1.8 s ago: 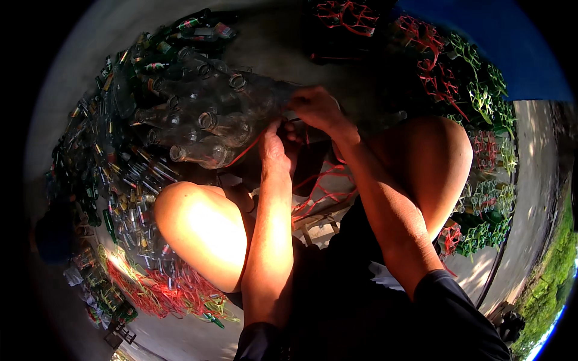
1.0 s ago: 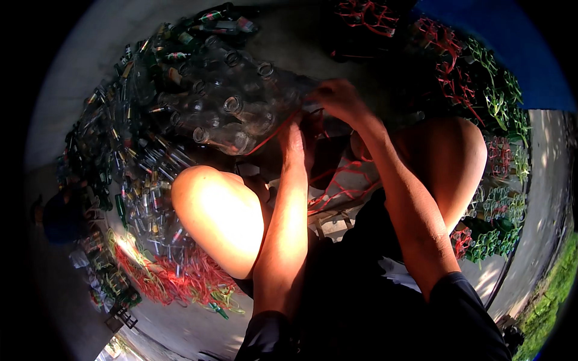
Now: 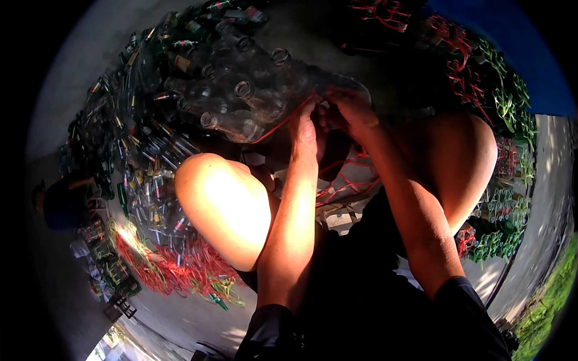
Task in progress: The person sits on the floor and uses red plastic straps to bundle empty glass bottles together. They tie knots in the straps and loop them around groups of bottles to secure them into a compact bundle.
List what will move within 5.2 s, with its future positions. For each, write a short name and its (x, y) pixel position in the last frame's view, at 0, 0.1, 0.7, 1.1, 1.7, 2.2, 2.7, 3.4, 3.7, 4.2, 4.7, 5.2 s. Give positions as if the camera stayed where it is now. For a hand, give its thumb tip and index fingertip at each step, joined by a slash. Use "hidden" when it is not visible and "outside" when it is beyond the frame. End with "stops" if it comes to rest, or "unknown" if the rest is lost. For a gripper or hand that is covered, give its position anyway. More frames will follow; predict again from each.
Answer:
left hand: (314, 98)/(315, 101) (315, 98)/(316, 100) (320, 100)/(319, 99) (318, 100)/(319, 100) (316, 100)/(313, 101) (313, 98)/(309, 103) (312, 99)/(310, 102) (314, 101)/(312, 105) (313, 101)/(309, 104) (312, 100)/(311, 104) (308, 101)/(306, 108) (308, 103)/(306, 109)

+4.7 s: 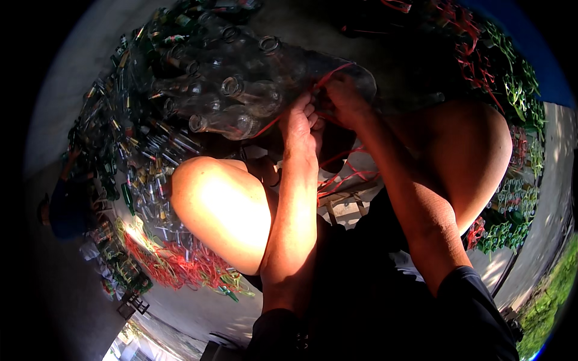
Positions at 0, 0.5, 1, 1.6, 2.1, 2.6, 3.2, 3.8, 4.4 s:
left hand: (308, 89)/(306, 96) (308, 91)/(307, 97) (310, 92)/(310, 97) (310, 98)/(311, 99) (311, 99)/(311, 101) (316, 105)/(320, 106) (321, 118)/(327, 118) (322, 130)/(319, 127) (309, 134)/(299, 121)
right hand: (319, 81)/(316, 82) (320, 84)/(315, 82) (324, 82)/(318, 83) (320, 87)/(322, 90) (324, 84)/(326, 88) (339, 74)/(342, 80) (497, 104)/(488, 93) (463, 115)/(466, 108) (427, 101)/(439, 88)

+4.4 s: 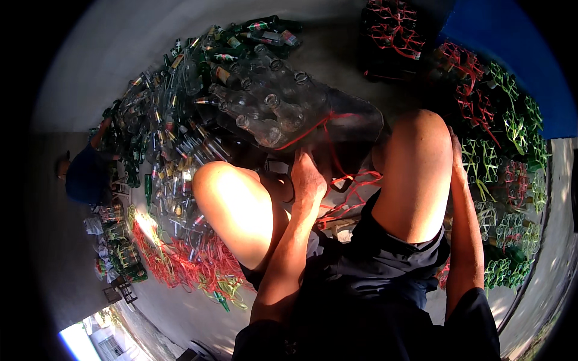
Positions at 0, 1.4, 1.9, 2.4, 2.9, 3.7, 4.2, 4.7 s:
red plastic strap: (325, 120) (278, 144) stops
left hand: (328, 151)/(322, 140) (305, 101)/(291, 102) (310, 99)/(299, 99) (313, 102)/(298, 102) (315, 103)/(301, 99) (320, 109)/(303, 103) (318, 113)/(303, 104) (316, 108)/(303, 104)
right hand: (433, 138)/(445, 126) (438, 128)/(441, 120) (441, 122)/(443, 115) (445, 117)/(445, 111) (401, 35)/(400, 28) (253, 64)/(252, 52) (253, 71)/(251, 60) (255, 72)/(254, 62)

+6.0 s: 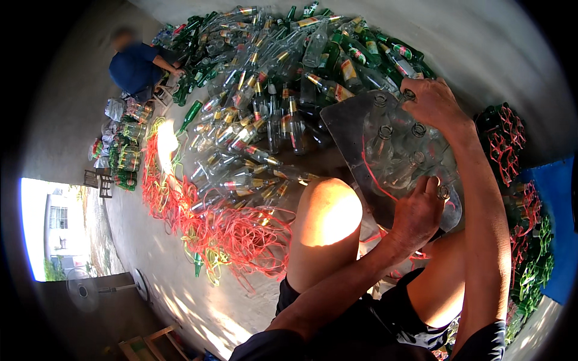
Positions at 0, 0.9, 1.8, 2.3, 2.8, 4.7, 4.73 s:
right hand: (411, 107)/(410, 92) (410, 107)/(409, 89) (419, 119)/(426, 111) (420, 140)/(418, 122) (422, 133)/(421, 116) (419, 131)/(416, 112) (418, 130)/(416, 111)

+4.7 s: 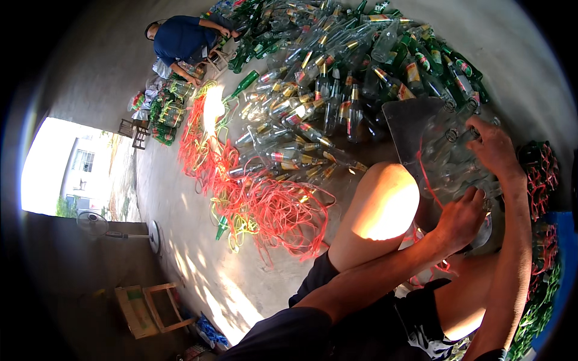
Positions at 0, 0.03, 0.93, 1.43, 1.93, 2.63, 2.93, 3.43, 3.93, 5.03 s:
right hand: (472, 143)/(474, 125) (472, 143)/(473, 124) (470, 137)/(472, 124) (477, 140)/(472, 123) (474, 148)/(481, 141) (465, 177)/(471, 169) (457, 174)/(463, 166) (454, 175)/(464, 169) (455, 173)/(464, 167) (481, 171)/(487, 157)

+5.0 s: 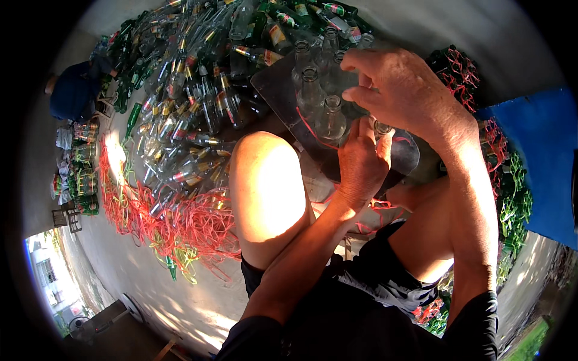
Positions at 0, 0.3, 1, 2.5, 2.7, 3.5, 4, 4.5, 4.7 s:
clear glass bottle: hidden hidden (444, 192) (453, 84) (419, 81) (381, 85) (369, 88) (358, 100) (351, 101)
left hand: (389, 133)/(376, 119) (385, 132)/(371, 120) (380, 127)/(375, 122) (385, 131)/(372, 117) (384, 132)/(369, 119) (381, 134)/(367, 120) (378, 135)/(364, 123) (377, 139)/(365, 120) (369, 142)/(358, 122)
right hand: (359, 94)/(362, 76) (461, 98)/(463, 92) (444, 193)/(454, 185) (536, 87)/(531, 89) (475, 59)/(483, 69) (396, 59)/(419, 61) (380, 58)/(399, 58) (363, 78)/(374, 77) (351, 81)/(367, 80)

